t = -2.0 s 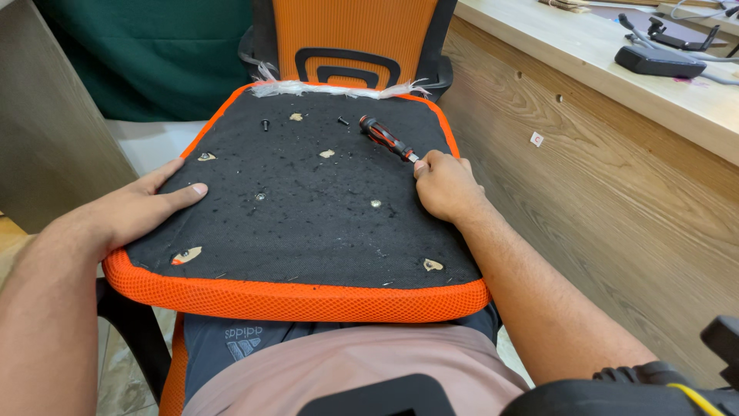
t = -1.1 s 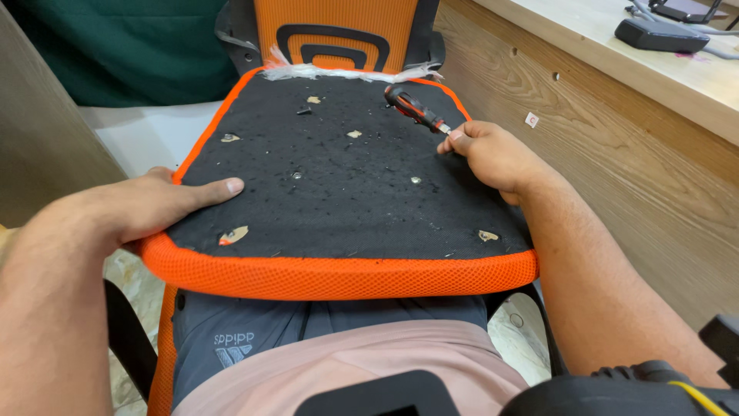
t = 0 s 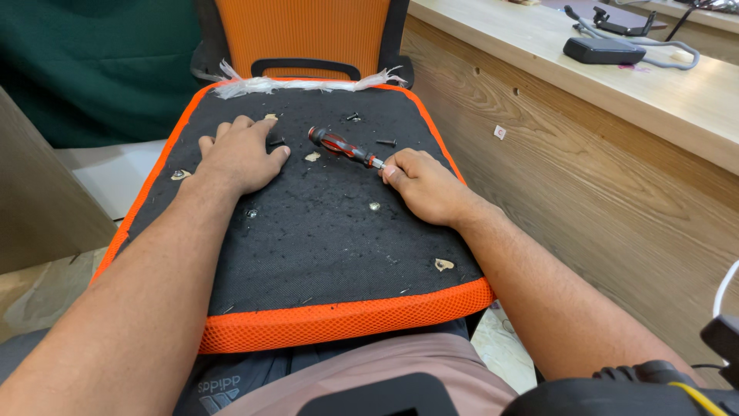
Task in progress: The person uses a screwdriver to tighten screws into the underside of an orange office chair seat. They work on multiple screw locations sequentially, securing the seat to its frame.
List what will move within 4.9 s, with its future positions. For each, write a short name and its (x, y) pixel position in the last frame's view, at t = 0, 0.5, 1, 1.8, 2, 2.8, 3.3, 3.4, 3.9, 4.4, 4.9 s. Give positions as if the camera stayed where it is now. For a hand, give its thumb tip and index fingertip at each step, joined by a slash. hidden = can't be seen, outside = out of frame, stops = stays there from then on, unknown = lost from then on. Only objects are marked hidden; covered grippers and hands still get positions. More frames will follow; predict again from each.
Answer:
orange chair seat with black underside: (314, 210) (314, 210) (308, 214) (313, 202) (312, 201) (296, 217) stops
red and black screwdriver: (349, 149) (347, 150) (288, 135) (297, 123) (305, 112) (207, 85) (216, 100) (237, 113) (205, 99) (174, 95) (178, 103)
black screw: (276, 142) hidden hidden hidden hidden hidden hidden hidden (156, 226) stops
left hand: (284, 153)/(269, 121) (265, 169)/(265, 165) (218, 193)/(221, 181) (217, 216)/(210, 199) (215, 216)/(208, 200) (176, 237)/(169, 211) (172, 229)/(167, 212) (171, 229)/(165, 210) (164, 228)/(134, 197) (173, 231)/(163, 224) (175, 230)/(161, 226)
right hand: (387, 169)/(390, 182) (384, 169)/(383, 181) (326, 164)/(317, 183) (330, 149)/(326, 166) (338, 141)/(329, 156) (237, 138)/(217, 145) (211, 158)/(198, 155) (202, 160)/(188, 158) (185, 156)/(175, 160) (167, 157)/(160, 159) (167, 160)/(160, 163)

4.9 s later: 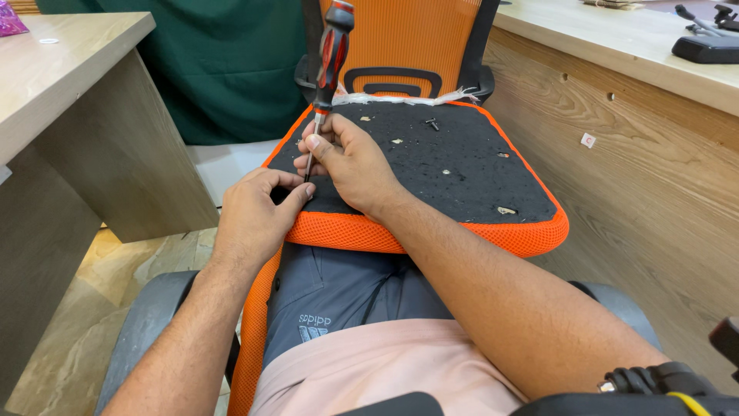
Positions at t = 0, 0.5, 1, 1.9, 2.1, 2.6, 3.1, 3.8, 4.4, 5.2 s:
red and black screwdriver: (324, 92) (315, 93) (293, 93) (306, 95) (292, 96) (304, 96) (296, 93) stops
black screw: (306, 181) (302, 183) (302, 188) (306, 196) stops
left hand: (310, 190)/(298, 188) (306, 192)/(297, 185) (306, 193)/(298, 185) (315, 214)/(296, 184) (315, 214)/(297, 185) (318, 222)/(297, 186) stops
right hand: (311, 135)/(305, 138) (305, 140)/(300, 143) (288, 145)/(292, 144) (302, 150)/(292, 147) (292, 158)/(292, 148) (302, 149)/(297, 147) (300, 146)/(292, 148) (300, 150)/(287, 146) (302, 147)/(290, 148) (298, 153)/(291, 152)

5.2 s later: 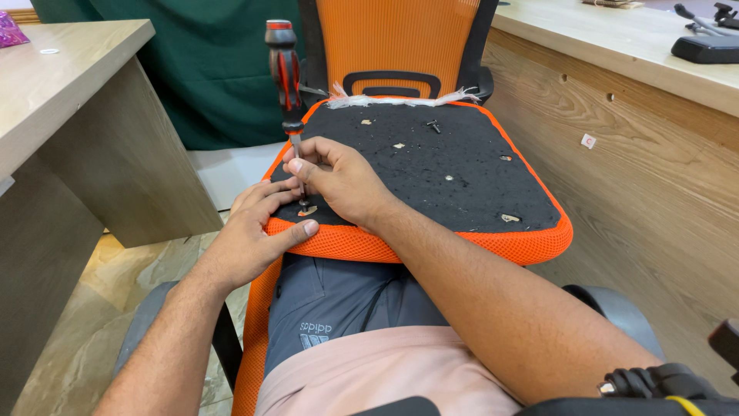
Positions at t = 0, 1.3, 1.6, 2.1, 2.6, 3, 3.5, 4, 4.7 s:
left hand: (314, 230)/(296, 194) (290, 212)/(298, 204) stops

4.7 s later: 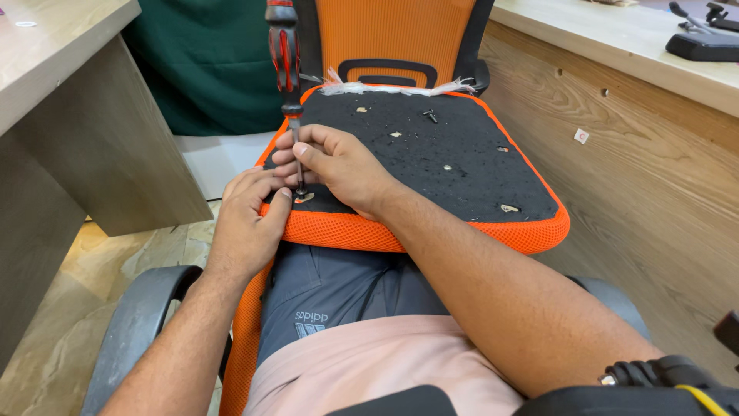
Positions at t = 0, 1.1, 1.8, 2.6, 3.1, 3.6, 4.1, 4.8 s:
red and black screwdriver: (290, 90) (292, 95) (304, 96) (299, 94) (292, 94) (297, 95) (288, 95) (300, 95)

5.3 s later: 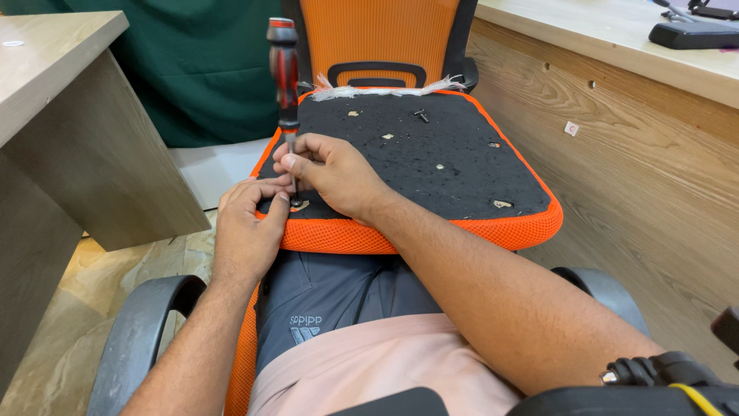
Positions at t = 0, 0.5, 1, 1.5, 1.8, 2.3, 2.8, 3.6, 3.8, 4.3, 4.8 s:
right hand: (287, 160)/(280, 160) (285, 165)/(289, 163) (281, 167)/(282, 164) (289, 154)/(282, 159) (285, 160)/(290, 164) (283, 164)/(283, 161) (288, 158)/(275, 163) (287, 167)/(281, 164) (290, 164)/(279, 168) (286, 166)/(279, 170) (284, 173)/(289, 174)

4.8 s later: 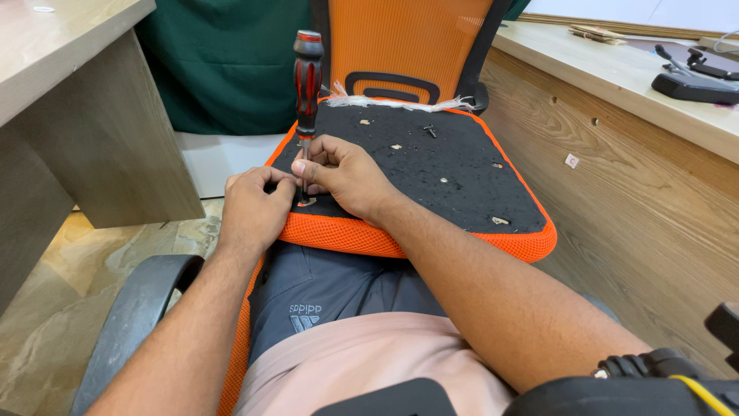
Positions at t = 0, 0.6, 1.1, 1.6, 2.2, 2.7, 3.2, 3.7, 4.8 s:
red and black screwdriver: (306, 112) (314, 113) (312, 111) (309, 104) (306, 104) (278, 107) (275, 114) (299, 105) (305, 109)
left hand: (288, 180)/(291, 184) (281, 192)/(286, 188) (295, 194)/(293, 192) (305, 197)/(301, 195) (285, 199)/(297, 194) (284, 200)/(293, 195) (285, 200)/(294, 193) (310, 195)/(302, 196) (307, 191)/(304, 196)
right hand: (298, 164)/(301, 166) (301, 161)/(296, 159) (298, 161)/(303, 161) (314, 117)/(295, 117) (301, 114)/(288, 113) (289, 145)/(274, 133) (295, 157)/(278, 156) (295, 157)/(298, 156) (304, 151)/(289, 149)

